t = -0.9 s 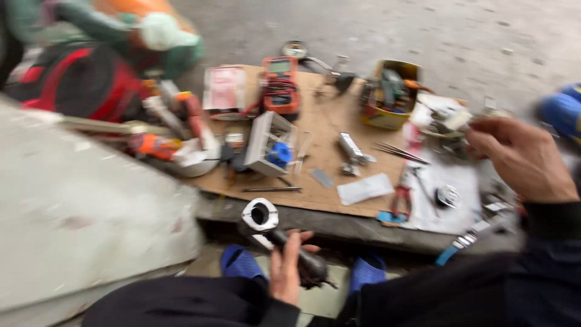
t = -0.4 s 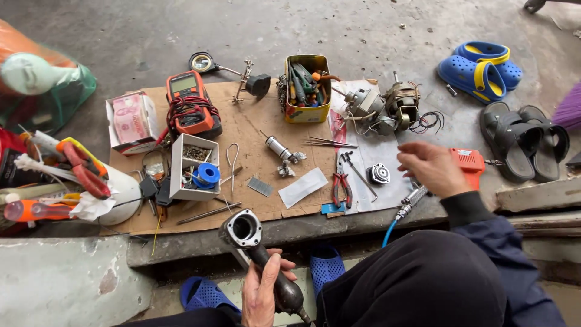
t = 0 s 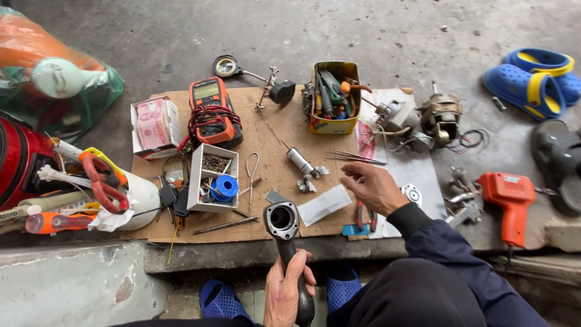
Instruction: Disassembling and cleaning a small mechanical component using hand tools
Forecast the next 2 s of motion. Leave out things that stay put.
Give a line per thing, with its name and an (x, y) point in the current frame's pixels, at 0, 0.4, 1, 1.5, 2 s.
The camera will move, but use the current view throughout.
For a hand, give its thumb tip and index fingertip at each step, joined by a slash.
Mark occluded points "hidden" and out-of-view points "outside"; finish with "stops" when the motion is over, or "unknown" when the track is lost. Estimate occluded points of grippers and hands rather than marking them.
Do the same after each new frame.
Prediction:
black pneumatic nail gun body: (288, 254) (285, 240) (287, 245) (285, 267) (285, 264)
silver metal cylinder with piston rod: (300, 161) (299, 159) (320, 179) (310, 221) (283, 232)
left hand: (301, 253)/(311, 259) (299, 240)/(309, 247) (293, 245)/(310, 251) (297, 265)/(309, 265) (298, 266)/(308, 266)
right hand: (343, 178)/(342, 171) (297, 168)/(312, 164) (327, 193)/(333, 182) (313, 226)/(314, 200) (287, 238)/(287, 220)

